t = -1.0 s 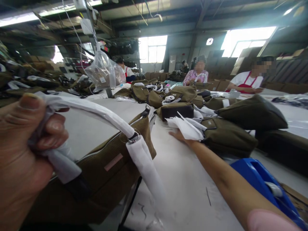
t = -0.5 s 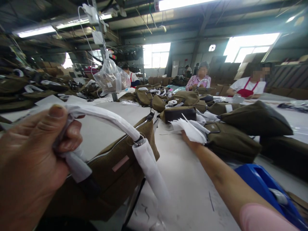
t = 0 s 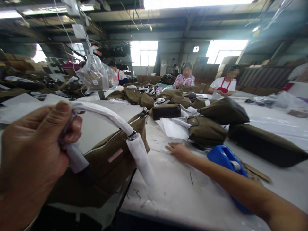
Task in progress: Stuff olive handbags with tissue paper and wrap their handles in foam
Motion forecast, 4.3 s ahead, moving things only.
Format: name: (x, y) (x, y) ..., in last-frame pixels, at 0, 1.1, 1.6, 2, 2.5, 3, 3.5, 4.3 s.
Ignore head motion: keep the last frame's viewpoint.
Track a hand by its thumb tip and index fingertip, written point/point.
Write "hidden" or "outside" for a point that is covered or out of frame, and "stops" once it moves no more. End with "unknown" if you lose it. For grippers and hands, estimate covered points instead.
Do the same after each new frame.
olive handbag with foam-wrapped handles: (103, 170) (178, 173) (175, 171) (173, 174) (166, 179) (173, 181) stops
serrated white foam strip: hidden hidden (231, 184) (206, 161) (192, 147) (222, 149) (207, 129) (212, 132)
left hand: (75, 105)/(68, 123) (200, 124)/(192, 135) (189, 122)/(186, 137) (191, 125)/(189, 130) (192, 136)/(186, 134) (205, 120)/(198, 117) (211, 118)/(204, 115) (218, 127)/(204, 111)
right hand: (171, 152)/(166, 148) (208, 196)/(203, 200) (233, 187)/(223, 186) (207, 162)/(197, 159) (192, 159)/(186, 147) (220, 154)/(211, 135) (213, 128)/(199, 135) (210, 131)/(209, 124)

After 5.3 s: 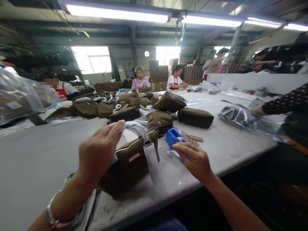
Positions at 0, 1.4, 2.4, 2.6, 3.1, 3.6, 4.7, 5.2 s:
olive handbag with foam-wrapped handles: (128, 166) (121, 167) (121, 167) (121, 167) (121, 167) (121, 167) (120, 175) (118, 171)
left hand: (121, 131)/(123, 120) (163, 168)/(173, 167) (162, 169)/(172, 168) (161, 169)/(172, 168) (178, 169)/(176, 145) (139, 193)/(141, 195) (107, 162)/(113, 162) unknown
right hand: (179, 148)/(175, 145) (191, 145)/(192, 141) (199, 134)/(195, 134) (203, 134)/(196, 132) (190, 156)/(181, 158) (158, 190)/(150, 183) (116, 159)/(113, 161) (120, 177)/(118, 166)

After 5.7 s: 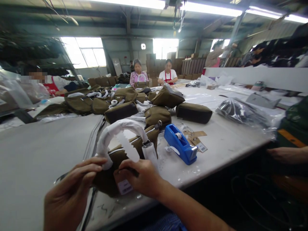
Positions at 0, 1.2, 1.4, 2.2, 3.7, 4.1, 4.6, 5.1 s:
olive handbag with foam-wrapped handles: (124, 164) (118, 168) (118, 168) (118, 168) (118, 168) (118, 168) (124, 166) (128, 176)
brown hang tag with barcode label: (124, 183) (111, 177) (109, 181) (108, 182) (117, 191) (115, 186) (115, 183) (110, 177)
left hand: (99, 170)/(105, 170) (107, 169)/(109, 166) (105, 170)/(107, 168) (104, 174)/(107, 173) (112, 190)/(110, 180) (92, 187)/(80, 176) (97, 166)/(83, 161) unknown
right hand: (121, 173)/(117, 172) (117, 162)/(118, 158) (114, 163)/(115, 162) (114, 168)/(112, 167) (126, 183)/(117, 179) (160, 156)/(155, 150) (153, 139)/(151, 133) (148, 140)/(150, 134)

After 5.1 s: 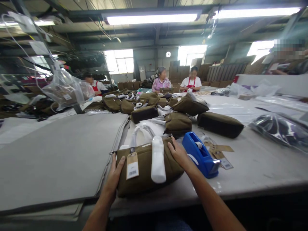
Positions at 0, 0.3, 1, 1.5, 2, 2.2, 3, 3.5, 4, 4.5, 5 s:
olive handbag with foam-wrapped handles: (147, 169) (148, 168) (150, 166) (145, 164) (184, 132) (236, 132) (252, 140) stops
brown hang tag with barcode label: (132, 166) (133, 162) (131, 161) (131, 160) (169, 128) (234, 121) (241, 126) stops
blue tape dispenser: (200, 155) (200, 155) (200, 155) (200, 155) (200, 155) (200, 155) (200, 155) (197, 151) (196, 155) (194, 152) (196, 150)
bunch of brown hang tags: (218, 152) (218, 152) (218, 152) (218, 152) (218, 152) (218, 152) (218, 152) (218, 152) (212, 158) (213, 156) (209, 152)
right hand: (168, 142)/(170, 136) (158, 132)/(160, 119) (122, 158)/(126, 141) (164, 148)/(169, 139) (224, 130)/(226, 117) (260, 126)/(265, 121) (207, 136)/(205, 139) (200, 140)/(197, 145) (205, 136)/(205, 136) (198, 141)/(193, 141) (212, 138)/(206, 136)

